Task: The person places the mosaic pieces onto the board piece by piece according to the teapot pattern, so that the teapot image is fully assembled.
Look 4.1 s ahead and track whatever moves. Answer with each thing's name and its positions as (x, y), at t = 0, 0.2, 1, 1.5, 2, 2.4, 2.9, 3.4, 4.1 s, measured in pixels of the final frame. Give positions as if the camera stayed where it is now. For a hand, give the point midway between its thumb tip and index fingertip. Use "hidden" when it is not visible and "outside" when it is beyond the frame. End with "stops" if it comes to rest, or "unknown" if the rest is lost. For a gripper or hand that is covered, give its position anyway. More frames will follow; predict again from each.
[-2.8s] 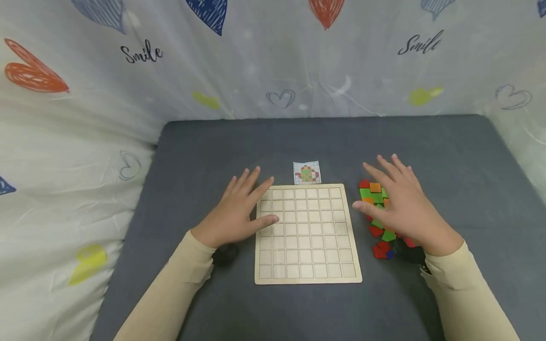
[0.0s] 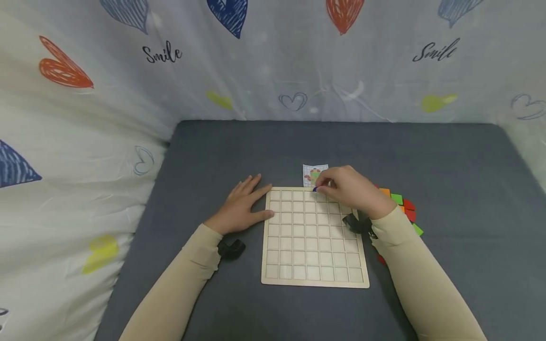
blue semicircle tile: (315, 189) (310, 188) (307, 198) stops
right hand: (315, 191) (308, 191) (306, 199) (307, 200) (308, 199) (319, 190) (350, 181) (379, 191) (381, 193)

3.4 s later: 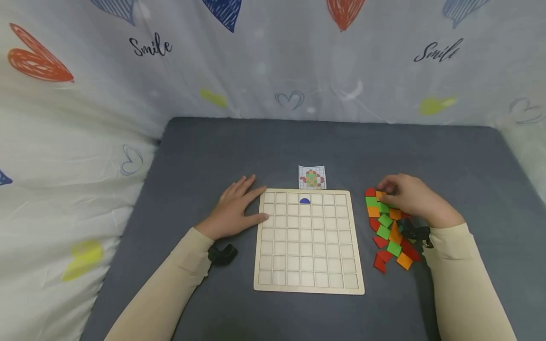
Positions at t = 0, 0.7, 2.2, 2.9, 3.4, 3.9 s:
orange square tile: (380, 195) (381, 195) (307, 204) (305, 210) stops
right hand: (376, 195) (378, 197) (309, 206) (303, 211) (303, 213) (318, 202)

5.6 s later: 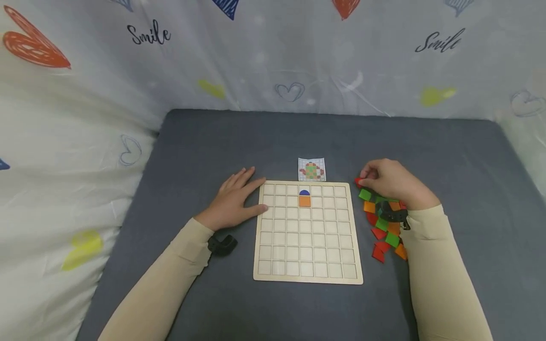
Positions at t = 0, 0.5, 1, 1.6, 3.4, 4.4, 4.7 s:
red quarter-circle tile: (359, 181) (337, 184) (318, 201) stops
right hand: (358, 181) (335, 185) (318, 200) (314, 204) (317, 202) (374, 196) (372, 215)

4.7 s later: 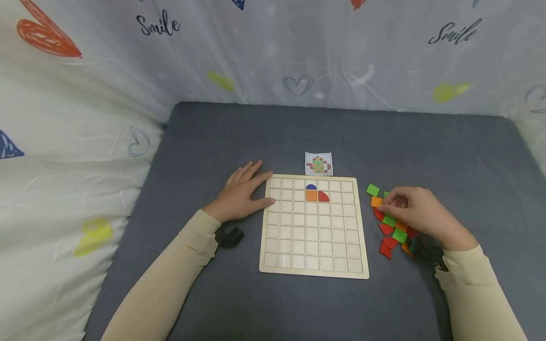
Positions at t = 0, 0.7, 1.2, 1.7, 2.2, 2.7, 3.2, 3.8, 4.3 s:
red quarter-circle tile: (379, 214) (377, 213) (371, 202) (345, 189) (320, 185) (301, 192) stops
right hand: (380, 210) (375, 217) (363, 207) (340, 193) (316, 187) (297, 192) (296, 196) (297, 196) (307, 187)

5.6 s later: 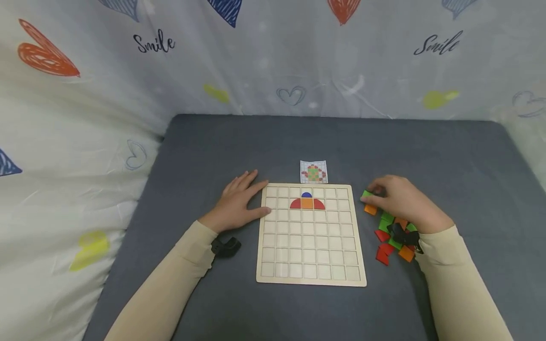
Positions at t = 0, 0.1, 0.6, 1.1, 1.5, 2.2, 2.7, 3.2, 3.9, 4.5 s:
green square tile: (367, 196) (368, 196) (367, 196) (364, 195) (346, 198) (321, 213) stops
right hand: (363, 198) (362, 198) (363, 198) (362, 197) (345, 200) (320, 214) (316, 216) (318, 215) (354, 198) (380, 201)

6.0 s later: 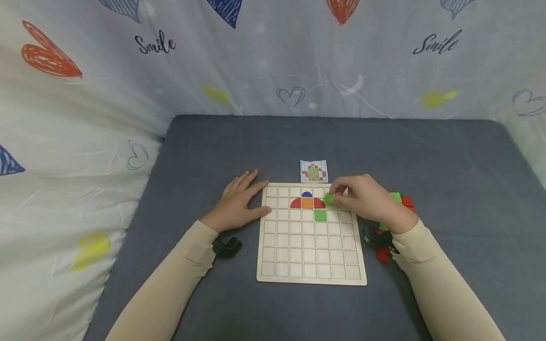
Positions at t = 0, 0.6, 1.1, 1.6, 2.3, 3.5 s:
green square tile: (328, 199) (312, 207) (308, 214) stops
right hand: (330, 200) (311, 209) (305, 215) (305, 215) (324, 203) (392, 200)

